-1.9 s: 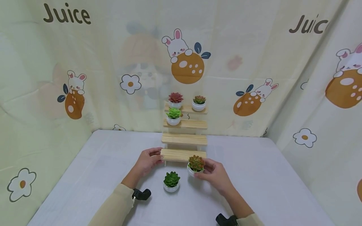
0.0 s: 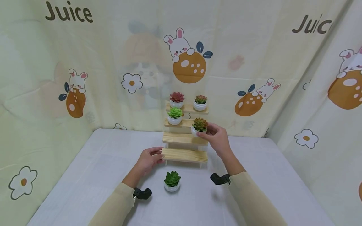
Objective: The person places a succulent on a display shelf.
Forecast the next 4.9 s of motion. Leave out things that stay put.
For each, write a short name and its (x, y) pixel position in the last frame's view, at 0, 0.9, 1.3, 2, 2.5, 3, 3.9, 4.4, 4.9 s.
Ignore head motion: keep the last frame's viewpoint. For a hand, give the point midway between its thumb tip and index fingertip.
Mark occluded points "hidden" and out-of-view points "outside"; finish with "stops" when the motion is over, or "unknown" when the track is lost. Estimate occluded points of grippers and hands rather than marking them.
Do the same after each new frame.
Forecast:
orange-green succulent in white pot: (199, 127) (199, 119) stops
right hand: (205, 128) (205, 119) (204, 119) (205, 118) (209, 122) (209, 134) (185, 171) (180, 178) (178, 179)

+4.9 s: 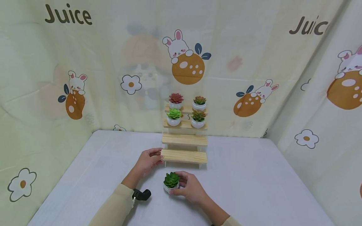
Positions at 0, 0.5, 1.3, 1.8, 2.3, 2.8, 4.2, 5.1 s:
dark green succulent in white pot: (171, 183) (171, 182) (171, 176) (171, 172) (170, 168) (171, 162) (173, 141) (173, 135)
right hand: (177, 180) (176, 180) (176, 174) (176, 170) (176, 166) (177, 160) (179, 139) (179, 134)

